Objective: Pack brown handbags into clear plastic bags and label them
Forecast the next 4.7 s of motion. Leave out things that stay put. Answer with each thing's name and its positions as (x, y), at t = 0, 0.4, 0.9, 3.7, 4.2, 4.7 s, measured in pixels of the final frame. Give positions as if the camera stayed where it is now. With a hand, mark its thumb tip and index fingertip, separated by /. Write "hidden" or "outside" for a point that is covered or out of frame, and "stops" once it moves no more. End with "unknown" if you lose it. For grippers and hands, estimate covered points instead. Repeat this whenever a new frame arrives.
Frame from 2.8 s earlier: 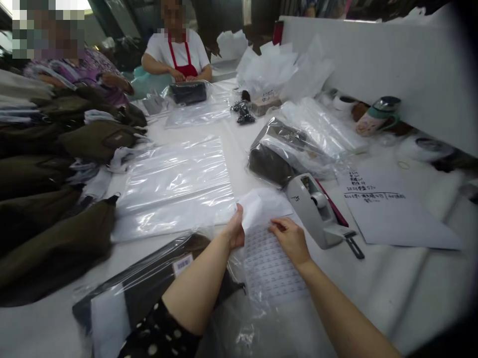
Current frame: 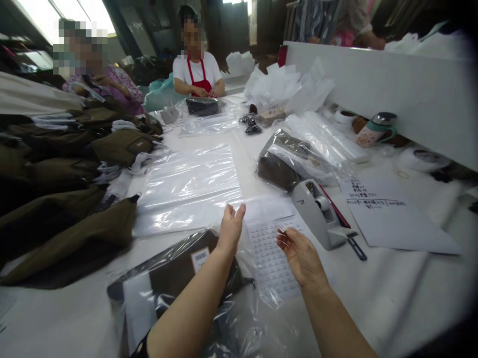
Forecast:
brown handbag: (168, 286) (167, 306) (180, 301) outside (167, 338) (177, 261)
clear plastic bag: (179, 296) outside (169, 354) outside (144, 325) (173, 289)
small white sticker: (280, 231) (148, 302) (103, 311) hidden hidden hidden
right hand: (285, 230)/(284, 231) (141, 308)/(164, 304) (102, 305)/(112, 311) unknown

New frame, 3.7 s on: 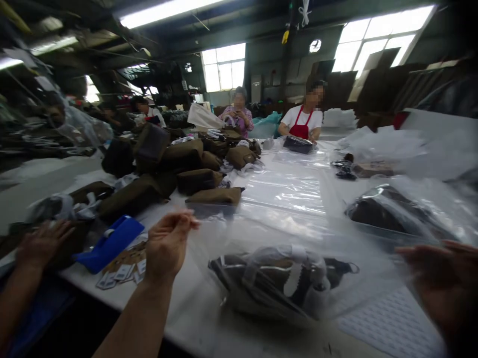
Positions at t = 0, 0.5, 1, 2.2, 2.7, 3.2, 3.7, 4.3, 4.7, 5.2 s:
brown handbag: (278, 283) (282, 273) (277, 237) (276, 259) (265, 253) (259, 251) (268, 256) (277, 261) (275, 253) (280, 259)
clear plastic bag: (288, 268) (290, 249) (281, 250) (276, 284) (271, 285) (267, 265) (274, 284) (279, 286) (280, 288) (279, 276)
piece of clear tape: hidden hidden hidden hidden hidden hidden (474, 318) (271, 244) hidden hidden
left hand: (186, 217)/(187, 212) (211, 192)/(216, 200) (220, 253)/(226, 264) (263, 267)/(260, 267) (276, 281)/(267, 262) (281, 280)/(272, 260) (277, 281)/(265, 262) (271, 284)/(265, 267) (265, 287)/(268, 269) (253, 343)/(259, 344)

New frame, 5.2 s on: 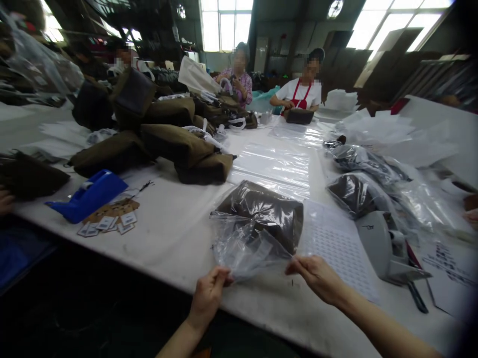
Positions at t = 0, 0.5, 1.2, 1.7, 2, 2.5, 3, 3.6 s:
brown handbag: (261, 219) (257, 245) (259, 240) (258, 240) (257, 241) (255, 241) (256, 246) (280, 219)
clear plastic bag: (258, 231) (250, 253) (257, 244) (256, 245) (255, 245) (254, 246) (255, 249) (276, 223)
piece of clear tape: hidden hidden hidden hidden (421, 272) (282, 236) (256, 200) hidden
left hand: (228, 275)/(233, 277) (211, 287)/(214, 298) (241, 267)/(242, 246) unknown
right hand: (290, 260)/(287, 276) (253, 253)/(256, 261) (294, 234)/(290, 227) (422, 252)/(428, 249) (431, 275)/(435, 285) (283, 240)/(288, 244) (257, 210)/(261, 195) (286, 250)/(282, 244)

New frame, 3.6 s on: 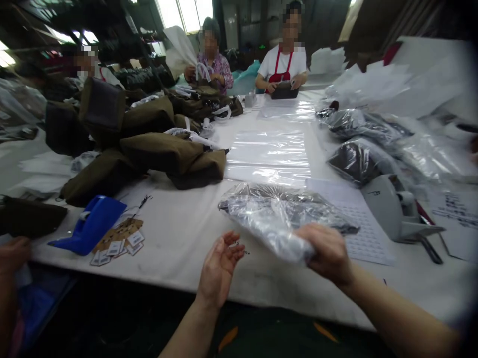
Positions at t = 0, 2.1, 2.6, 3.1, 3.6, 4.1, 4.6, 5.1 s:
brown handbag: (159, 154) (160, 148) (146, 164) (252, 251) (254, 251) (248, 263) (256, 238) (272, 237)
left hand: (220, 238)/(231, 233) (206, 140)/(202, 142) (89, 146)/(96, 149) (199, 224)/(205, 234) (205, 235)/(207, 242) (174, 227)/(189, 224) (198, 218)/(217, 221) (255, 242)/(237, 217)

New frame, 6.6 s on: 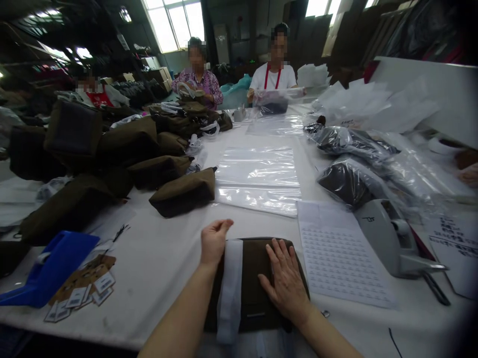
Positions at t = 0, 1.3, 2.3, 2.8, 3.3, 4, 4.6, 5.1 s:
brown handbag: (255, 284) hidden (253, 286) (253, 286) (253, 286) (250, 288) (248, 293) (242, 290)
clear plastic bag: hidden (250, 156) (250, 192) (249, 194) (253, 257) (249, 252) (247, 245) (250, 250)
right hand: (263, 272)/(267, 246) (277, 162)/(272, 160) (300, 219)/(299, 218) (319, 216)/(308, 203) unknown

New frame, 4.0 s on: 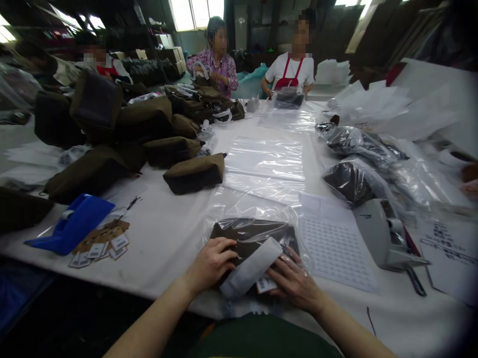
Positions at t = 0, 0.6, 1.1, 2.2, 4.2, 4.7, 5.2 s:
brown handbag: (252, 257) (251, 259) (245, 257) (252, 256) (310, 263) (314, 216) (313, 212)
clear plastic bag: (254, 229) (252, 222) (254, 227) (253, 240) (323, 259) (300, 187) (300, 185)
left hand: (237, 264)/(242, 257) (240, 237)/(242, 241) (276, 304)/(285, 294) (202, 268)/(209, 270) unknown
right hand: (273, 293)/(263, 273) (272, 261)/(272, 242) unknown

